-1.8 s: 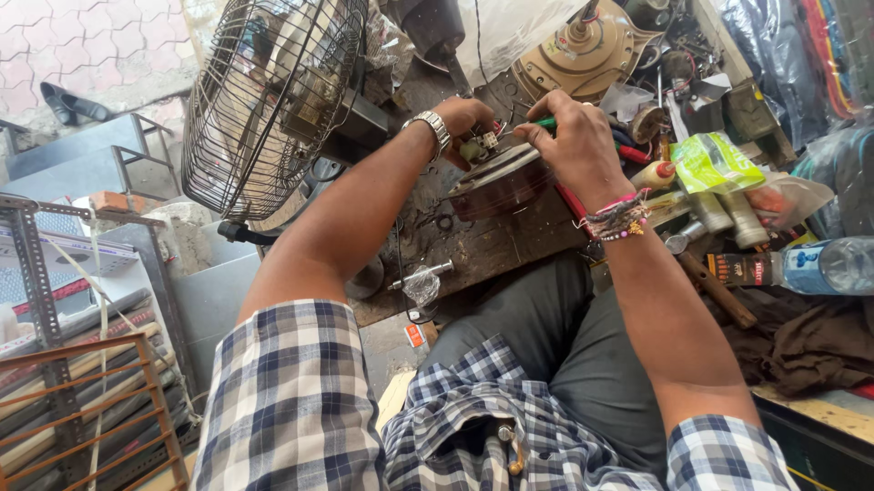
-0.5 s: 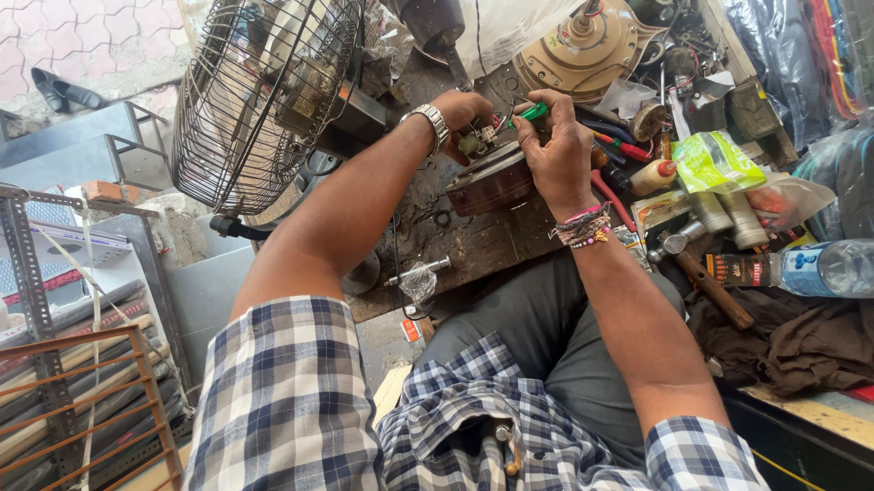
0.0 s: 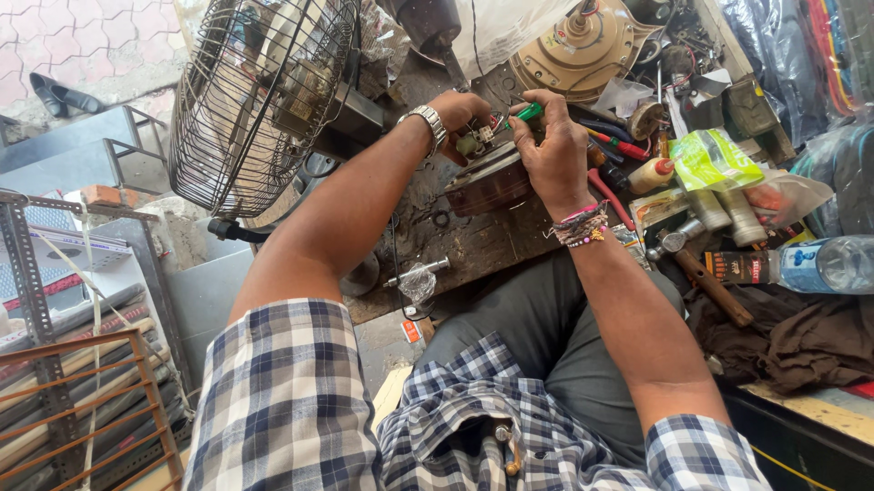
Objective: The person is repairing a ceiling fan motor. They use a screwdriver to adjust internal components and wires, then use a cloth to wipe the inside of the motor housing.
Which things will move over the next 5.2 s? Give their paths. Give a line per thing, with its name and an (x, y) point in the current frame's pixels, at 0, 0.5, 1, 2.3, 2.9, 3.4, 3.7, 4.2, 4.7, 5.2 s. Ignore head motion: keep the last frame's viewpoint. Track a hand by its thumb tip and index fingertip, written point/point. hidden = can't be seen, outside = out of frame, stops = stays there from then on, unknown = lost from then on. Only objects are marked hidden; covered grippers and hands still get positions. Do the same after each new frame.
green-handled screwdriver: (522, 116) (520, 117) (519, 117) (508, 128) (507, 128) (499, 127) (502, 124) (510, 123) stops
right hand: (513, 118)/(527, 94) (511, 117)/(527, 95) (510, 117)/(526, 95) (513, 132)/(506, 105) (511, 133)/(505, 106) (493, 133)/(492, 95) (496, 128)/(497, 93) (508, 125)/(512, 91) (511, 129)/(510, 93) (510, 134)/(508, 96)

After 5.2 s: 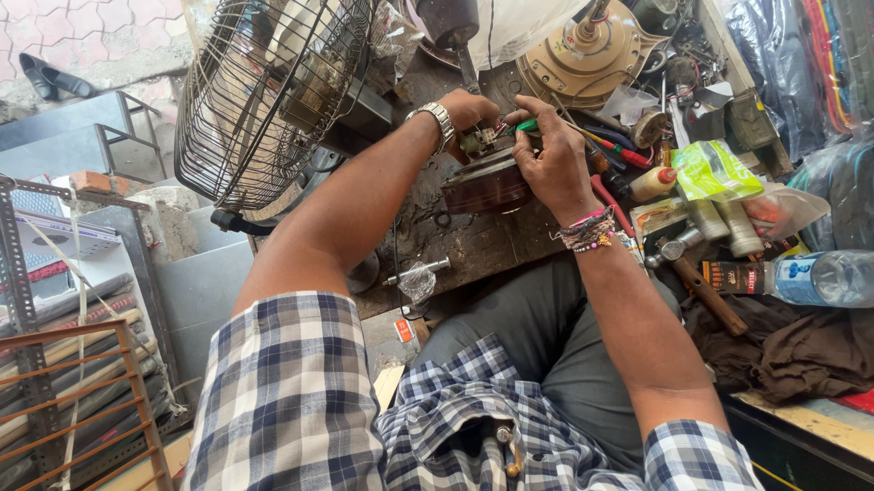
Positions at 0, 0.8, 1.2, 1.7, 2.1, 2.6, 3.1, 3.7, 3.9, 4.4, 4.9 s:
right hand: (520, 134)/(520, 96) (513, 129)/(516, 89) (513, 128)/(517, 85) (497, 133)/(504, 96) (523, 112)/(536, 80) (519, 121)/(524, 95) (513, 124)/(518, 98) (508, 126)/(513, 100) (502, 127)/(508, 102) stops

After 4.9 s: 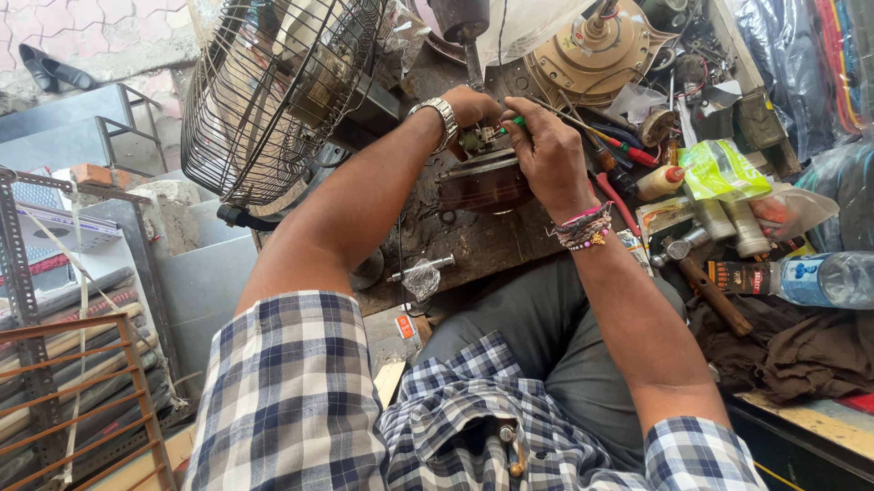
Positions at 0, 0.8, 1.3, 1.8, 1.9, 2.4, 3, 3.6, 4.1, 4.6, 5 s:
right hand: (506, 123)/(509, 98) (508, 135)/(484, 110) (511, 135)/(487, 107) (507, 131)/(485, 108) (504, 128)/(489, 104) (497, 128)/(493, 91) (499, 124)/(494, 93) (491, 126)/(489, 98) (501, 121)/(501, 92) stops

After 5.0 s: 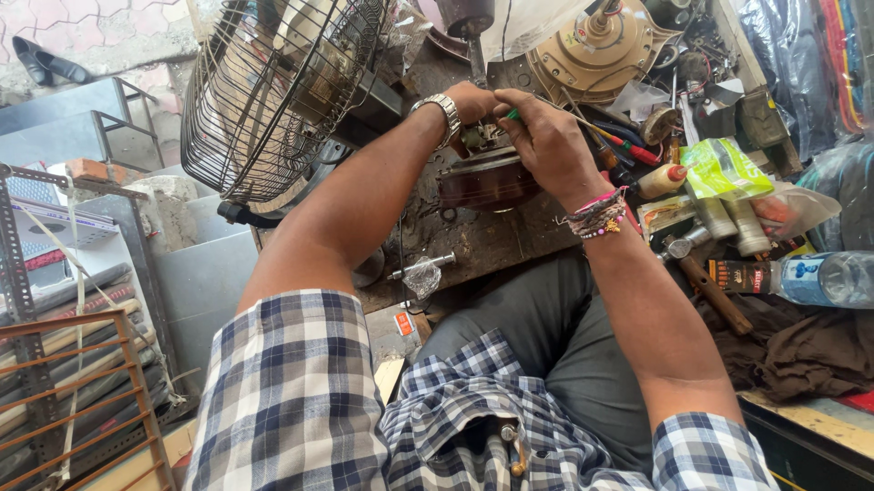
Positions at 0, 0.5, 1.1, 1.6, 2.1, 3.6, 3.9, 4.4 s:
green-handled screwdriver: (509, 116) (608, 112) (581, 195) (580, 186) (525, 133) (511, 123) (505, 125) (517, 127)
left hand: (505, 99)/(493, 113) (500, 115)/(496, 123) (490, 120)/(484, 127) (494, 122)/(489, 128) stops
right hand: (502, 119)/(501, 91) (602, 103)/(618, 79) (586, 197)/(590, 186) (587, 194)/(587, 180) (525, 143)/(523, 129) (496, 139)/(497, 144) (493, 144)/(494, 147) (509, 142)/(514, 143)

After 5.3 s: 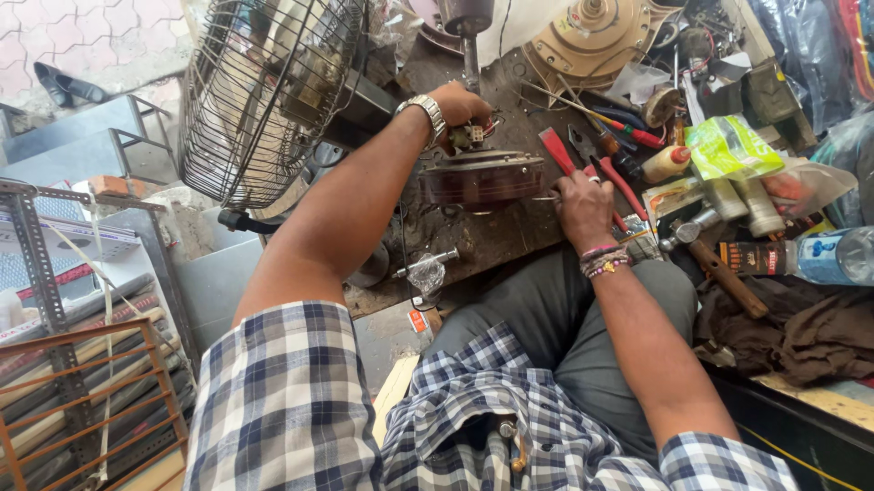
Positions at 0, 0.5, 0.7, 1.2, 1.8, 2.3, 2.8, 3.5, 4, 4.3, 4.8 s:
green-handled screwdriver: (556, 198) (507, 129) (485, 128) (482, 136) (483, 135) (529, 105) (520, 110) (501, 127) (498, 127) (491, 127) (486, 127)
right hand: (554, 195)/(556, 189) (493, 138)/(496, 127) (483, 138)/(481, 124) (492, 139)/(491, 130) (490, 138)/(488, 128) (531, 123)/(532, 95) (506, 116)/(508, 100) (494, 129)/(493, 106) (490, 131)/(489, 107) (488, 132)/(483, 97) (485, 131)/(476, 96)

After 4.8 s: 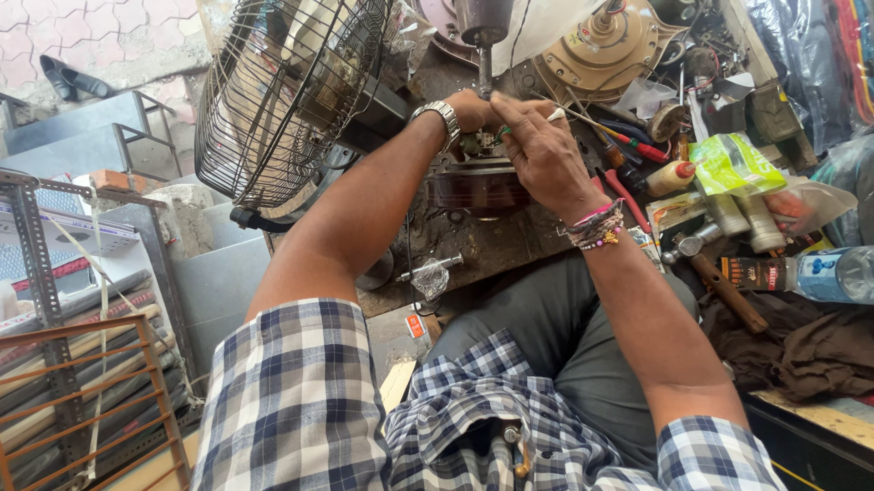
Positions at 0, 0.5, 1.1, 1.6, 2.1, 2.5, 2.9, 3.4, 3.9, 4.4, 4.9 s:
green-handled screwdriver: (504, 132) (509, 137) (511, 132) (509, 133) (509, 132) (524, 126) (522, 129) (505, 133) (511, 131) (512, 127) (513, 134)
right hand: (503, 136)/(496, 101) (500, 138)/(506, 99) (502, 133)/(505, 99) (501, 134)/(501, 99) (504, 141)/(503, 102) (516, 127)/(528, 93) (514, 130)/(523, 97) (510, 138)/(497, 100) (502, 136)/(504, 101) stops

